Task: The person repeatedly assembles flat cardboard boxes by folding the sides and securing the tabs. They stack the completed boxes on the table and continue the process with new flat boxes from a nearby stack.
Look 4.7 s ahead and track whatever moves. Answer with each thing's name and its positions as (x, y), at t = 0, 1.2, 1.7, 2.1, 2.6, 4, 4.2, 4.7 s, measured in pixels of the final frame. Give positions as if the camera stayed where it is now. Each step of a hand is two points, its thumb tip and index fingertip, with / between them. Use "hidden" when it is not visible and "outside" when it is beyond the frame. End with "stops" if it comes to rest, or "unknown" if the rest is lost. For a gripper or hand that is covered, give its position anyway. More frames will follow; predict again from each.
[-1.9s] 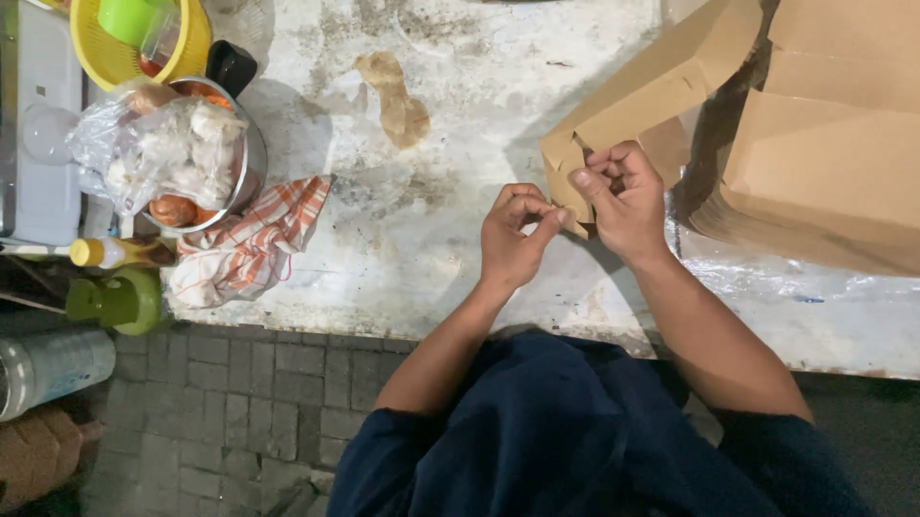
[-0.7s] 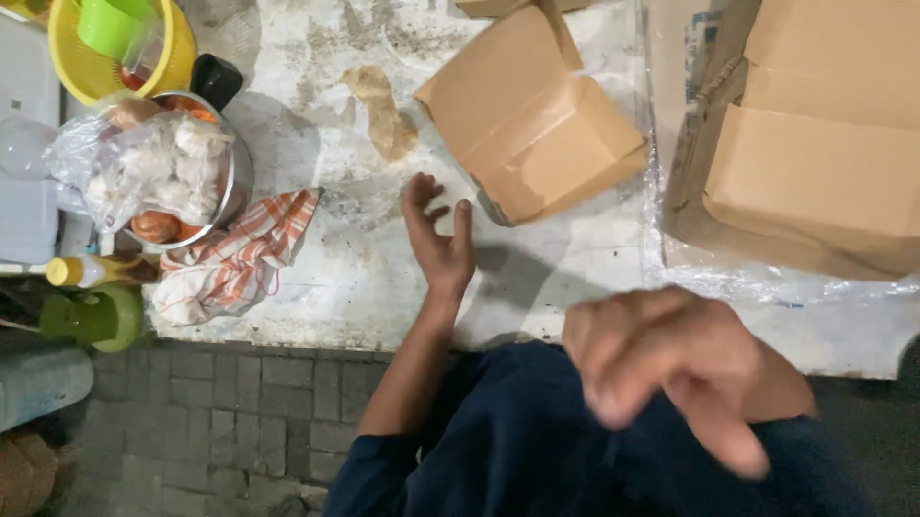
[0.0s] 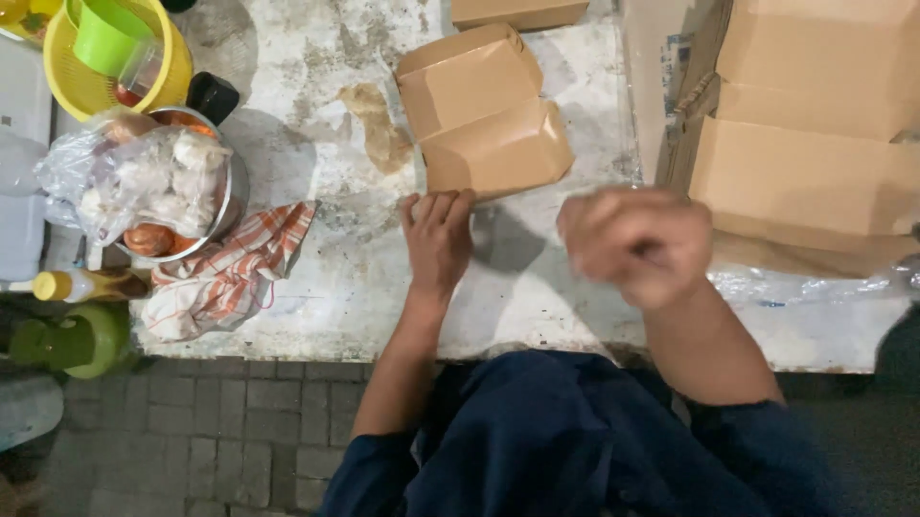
brown cardboard clamshell box: (482, 115) (448, 111) (446, 118) (447, 115) (449, 141) (460, 151) (447, 151) (451, 162)
left hand: (463, 206)/(473, 197) (499, 164)/(503, 162) (507, 174)/(509, 174) (515, 181)/(516, 179) (506, 193)/(507, 192) (514, 198)/(510, 194) (515, 196)/(514, 191) (539, 201)/(525, 175)
right hand: (578, 268)/(585, 274) (530, 195)/(521, 175) (520, 192)/(532, 175) (516, 196)/(530, 172) (532, 186)/(546, 172) (514, 186)/(528, 175) (517, 183)/(522, 184) (529, 173)/(527, 159)

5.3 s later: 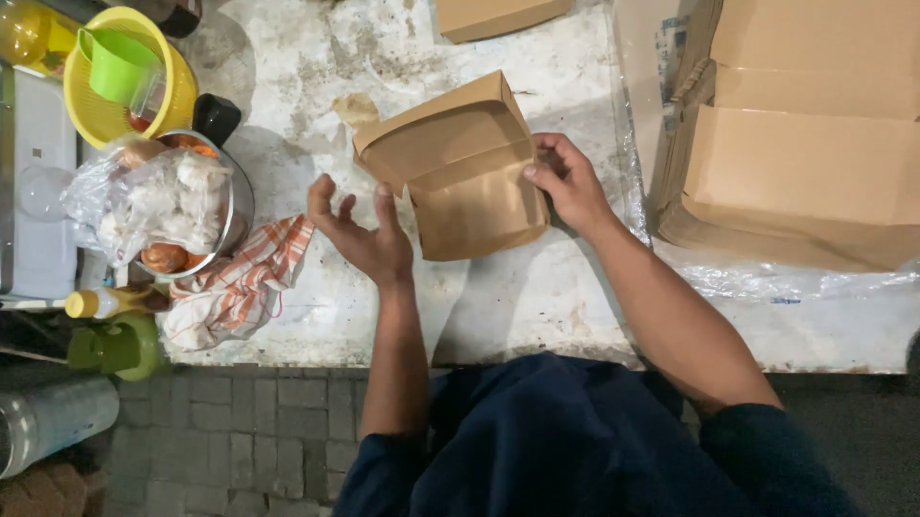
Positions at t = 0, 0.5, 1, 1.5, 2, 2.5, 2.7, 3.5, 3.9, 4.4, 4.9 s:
brown cardboard clamshell box: (460, 168) (469, 152) (525, 173) (496, 158) (494, 153) (491, 153) (494, 145) (488, 116) (500, 70) outside outside
left hand: (384, 187)/(323, 181) (406, 184)/(379, 160) (520, 251)/(486, 191) (490, 224)/(476, 199) (494, 224)/(482, 193) (488, 218)/(479, 196) (505, 218)/(478, 185) (526, 194)/(479, 133) (477, 147)/(475, 89) (478, 56)/outside (686, 233)/(724, 182)
right hand: (525, 170)/(529, 144) (574, 155)/(554, 109) (545, 167)/(585, 106) (500, 238)/(499, 206) (496, 220)/(494, 203) (498, 213)/(494, 207) (505, 223)/(486, 194) (534, 201)/(530, 126) (511, 219)/(532, 140) (486, 230)/(482, 227) (498, 225)/(506, 228)

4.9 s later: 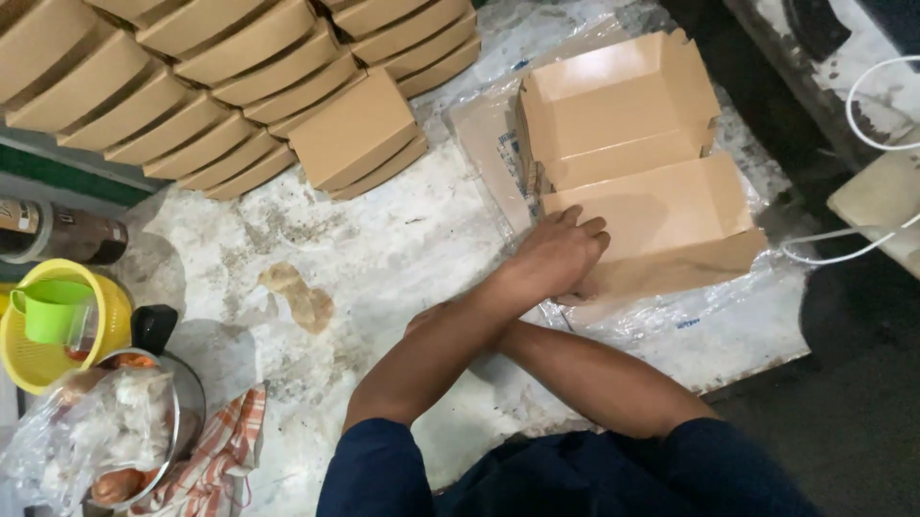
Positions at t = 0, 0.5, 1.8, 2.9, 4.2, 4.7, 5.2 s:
brown cardboard clamshell box: (635, 169) (636, 168) (391, 283) (328, 328) (327, 331) (329, 329) (330, 324)
left hand: (589, 293)/(598, 243) (588, 261)/(590, 259) (468, 371)/(443, 348) (422, 352)/(426, 354) (423, 352)/(413, 343) (418, 351)/(415, 340) (421, 348)/(421, 345)
right hand: (428, 342)/(438, 341) (427, 341)/(436, 342) (441, 264)/(441, 260) (421, 345)/(396, 316) (410, 349)/(397, 315) (412, 346)/(416, 338) (415, 349)/(422, 343)

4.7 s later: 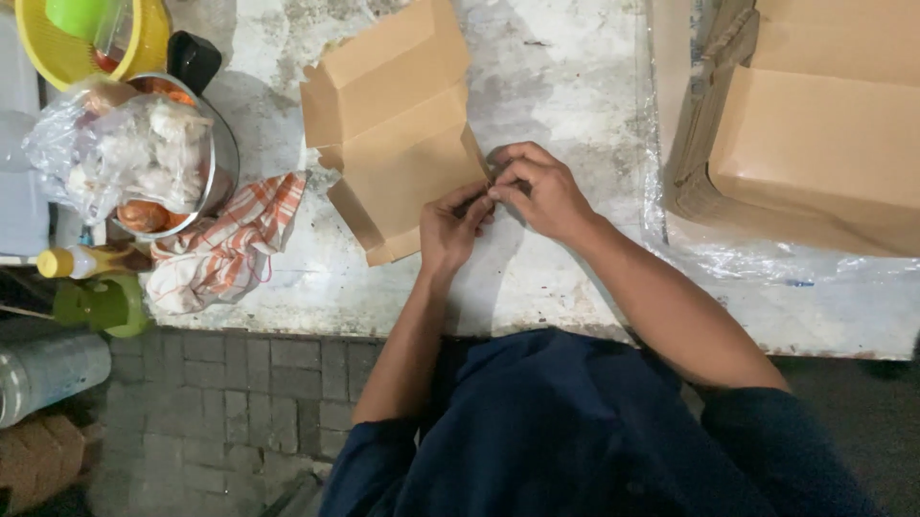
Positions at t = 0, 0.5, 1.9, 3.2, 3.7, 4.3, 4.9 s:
brown cardboard clamshell box: (402, 136) (404, 131) (419, 118) (416, 124) (422, 118) (441, 134) (407, 100)
left hand: (487, 200)/(486, 188) (490, 198)/(490, 195) (495, 205)/(502, 198) (500, 200)/(507, 204) (488, 201)/(493, 188) (414, 219)/(374, 176) (455, 206)/(412, 168)
right hand: (489, 191)/(496, 184) (491, 195)/(501, 191) (494, 195)/(511, 186) (505, 195)/(511, 174) (504, 189)/(518, 170) (553, 129)/(561, 107) (482, 204)/(487, 198)

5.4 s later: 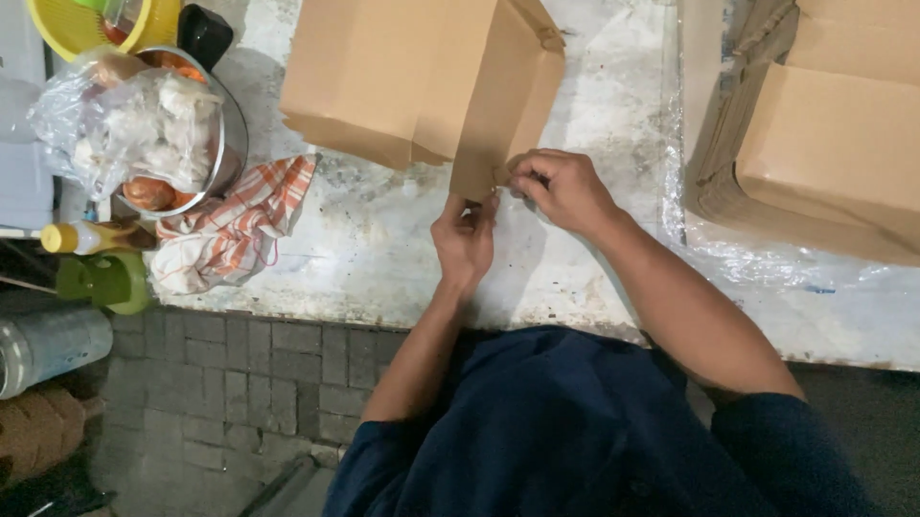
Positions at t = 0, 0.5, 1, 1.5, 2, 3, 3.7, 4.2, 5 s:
brown cardboard clamshell box: (438, 83) (446, 76) (448, 80) (450, 81) (451, 82) (443, 83) (431, 92) (427, 105) (421, 116)
left hand: (487, 199)/(487, 202) (493, 192)/(488, 191) (492, 191)/(487, 185) (492, 190)/(488, 182) (497, 187)/(489, 178) (500, 184)/(481, 162) (509, 187)/(480, 173) (527, 192)/(488, 178) (527, 189)/(488, 177)
right hand: (515, 180)/(516, 181) (505, 182)/(501, 182) (506, 179)/(503, 186) (514, 179)/(502, 188) (506, 178)/(502, 180) (512, 173)/(502, 171) (516, 175)/(499, 177) (521, 173)/(509, 160) (521, 171)/(518, 171)

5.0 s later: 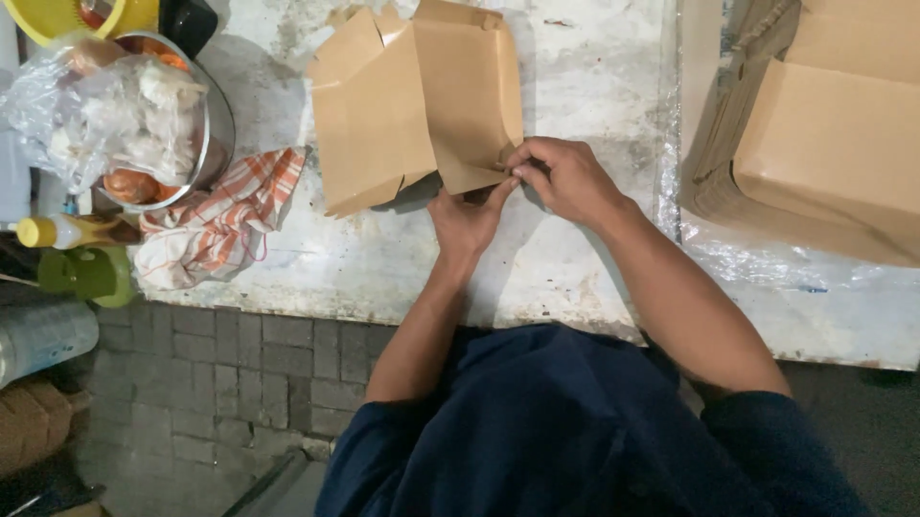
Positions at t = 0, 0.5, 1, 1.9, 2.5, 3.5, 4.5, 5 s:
brown cardboard clamshell box: (414, 108) (422, 101) (408, 125) (394, 142) (393, 141) (391, 143) (392, 144) (391, 152)
left hand: (523, 184)/(483, 171) (519, 179)/(481, 180) (488, 181)/(481, 193) (511, 190)/(502, 178) (478, 204)/(475, 194) (503, 186)/(504, 177) (493, 172)/(487, 151) (492, 173)/(480, 157)
right hand: (516, 166)/(514, 166) (519, 195)/(510, 171) (520, 191)/(509, 172) (510, 181)/(505, 168) stops

